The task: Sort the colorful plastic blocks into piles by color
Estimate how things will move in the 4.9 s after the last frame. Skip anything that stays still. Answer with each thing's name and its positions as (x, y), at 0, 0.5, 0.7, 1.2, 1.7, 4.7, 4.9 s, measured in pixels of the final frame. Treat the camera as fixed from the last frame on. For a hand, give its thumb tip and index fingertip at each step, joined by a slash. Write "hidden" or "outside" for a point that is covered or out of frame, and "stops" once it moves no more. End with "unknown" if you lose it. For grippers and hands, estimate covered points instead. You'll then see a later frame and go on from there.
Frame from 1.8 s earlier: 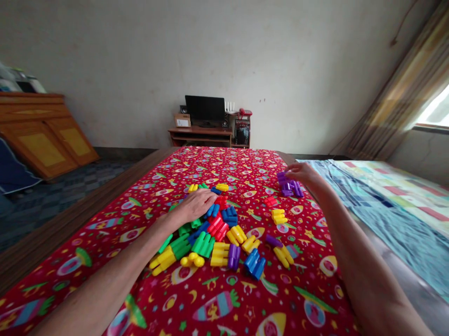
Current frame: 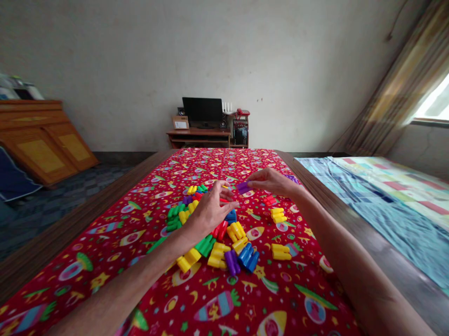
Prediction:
purple plastic block: (232, 262) (234, 261) (236, 225) (253, 170) hidden hidden hidden
left hand: (239, 202)/(230, 189) (230, 266)/(234, 257) (239, 229)/(231, 227) (228, 188)/(227, 191) (189, 183)/(192, 182) (190, 192)/(195, 189) (188, 193)/(195, 190)
right hand: (248, 184)/(248, 190) (291, 179)/(293, 182) (277, 175)/(279, 182) (259, 175)/(256, 178) unknown

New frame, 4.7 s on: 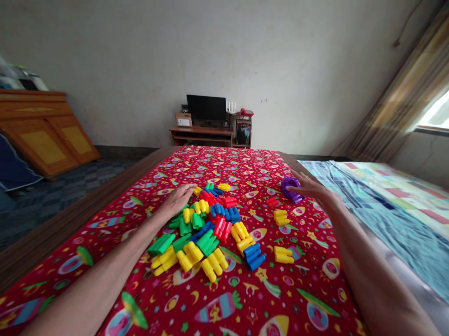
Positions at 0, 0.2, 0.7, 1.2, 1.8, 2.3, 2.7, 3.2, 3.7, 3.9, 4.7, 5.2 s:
red plastic block: (273, 203) (273, 203) (273, 203) (273, 203) (273, 203) (273, 203) (273, 203) (262, 190) (259, 186) stops
red plastic block: (229, 202) (229, 202) (229, 202) (229, 202) (229, 202) (229, 202) (229, 202) (229, 202) (229, 202) (227, 202) (219, 203) (214, 203)
left hand: (192, 190)/(198, 187) (191, 191)/(197, 189) (191, 192)/(197, 189) (190, 192)/(197, 189) (190, 191)/(198, 189) (190, 192)/(197, 189) (190, 191)/(198, 190) (190, 192)/(199, 190) (190, 192)/(199, 190) (190, 192)/(198, 189) (197, 196)/(208, 188) (204, 191)/(207, 192)
right hand: (286, 186)/(290, 172) (285, 187)/(288, 174) (280, 189)/(282, 179) (279, 185)/(282, 177) (299, 170)/(295, 167) (293, 174)/(291, 172) (269, 190)/(266, 185) (261, 195)/(261, 193) (252, 194)/(245, 194) (232, 209)/(219, 201) (231, 193)/(224, 191) (221, 210)/(214, 206)

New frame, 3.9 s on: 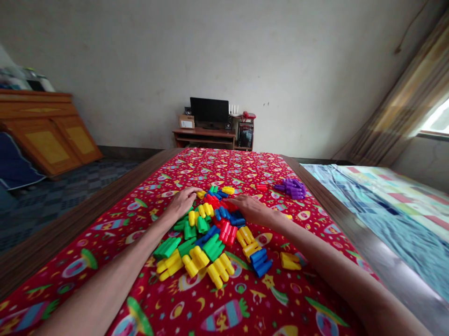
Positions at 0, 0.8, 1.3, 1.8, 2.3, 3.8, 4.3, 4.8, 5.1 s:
red plastic block: hidden hidden hidden hidden hidden (210, 202) (211, 200) (213, 203) (220, 201)
red plastic block: (232, 205) (225, 206) (220, 207) (224, 194) hidden hidden hidden hidden hidden
left hand: (194, 194)/(202, 192) (201, 198)/(212, 190) (208, 194)/(211, 194) (208, 194)/(217, 187) (223, 184)/(220, 187) (211, 206)/(211, 201) (208, 204)/(208, 199) (207, 199)/(211, 194) (215, 207)/(218, 203)
right hand: (237, 212)/(223, 204) (236, 197)/(229, 194) (225, 213)/(219, 209) (232, 194)/(235, 198) (233, 205)/(230, 209) (263, 187)/(265, 193) (255, 183)/(254, 187) (234, 201)/(233, 204) (226, 211)/(222, 205)

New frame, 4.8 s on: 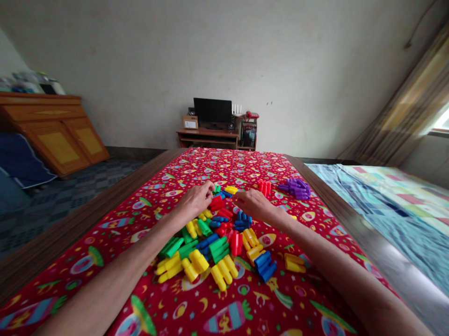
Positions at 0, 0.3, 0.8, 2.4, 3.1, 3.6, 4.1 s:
red plastic block: (225, 214) (225, 214) (225, 214) hidden (222, 219) (246, 183) hidden
left hand: (211, 198)/(215, 193) (218, 207)/(221, 202) (220, 204)/(223, 201) (224, 236)/(233, 224) (226, 209)/(233, 204) (236, 200)/(237, 189) (236, 255)/(243, 251)
right hand: (238, 200)/(236, 203) (229, 210)/(225, 205) (251, 182)/(253, 184) (274, 177)/(272, 180) (268, 180)/(264, 185) (247, 186)/(252, 193) (264, 187)/(257, 189)

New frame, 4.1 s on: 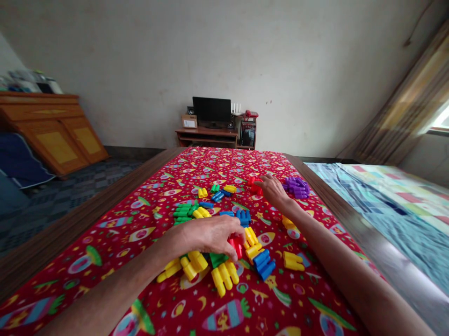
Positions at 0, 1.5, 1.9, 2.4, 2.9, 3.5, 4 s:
red plastic block: hidden (232, 219) (236, 202) (263, 185) hidden hidden hidden
left hand: (235, 254)/(242, 250) (232, 226)/(232, 224) (231, 202)/(235, 197) (229, 193)/(231, 188) (211, 194)/(213, 193) (207, 188)/(220, 188) (200, 184)/(212, 184)

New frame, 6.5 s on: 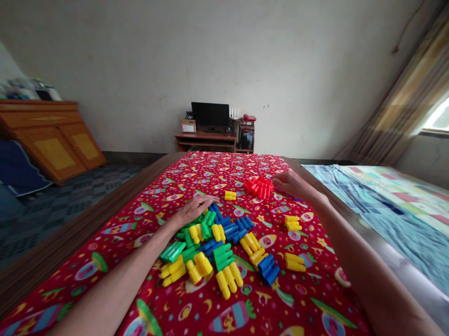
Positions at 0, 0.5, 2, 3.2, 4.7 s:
yellow plastic block: (295, 263) (287, 263) (284, 265) hidden hidden
yellow plastic block: (293, 223) (276, 226) hidden hidden hidden
blue plastic block: (269, 270) (269, 270) (269, 270) (256, 264) hidden
right hand: (274, 180)/(276, 189) (271, 231)/(265, 213) (278, 185)/(277, 188) (258, 282)/(248, 237) (242, 216)/(243, 216)

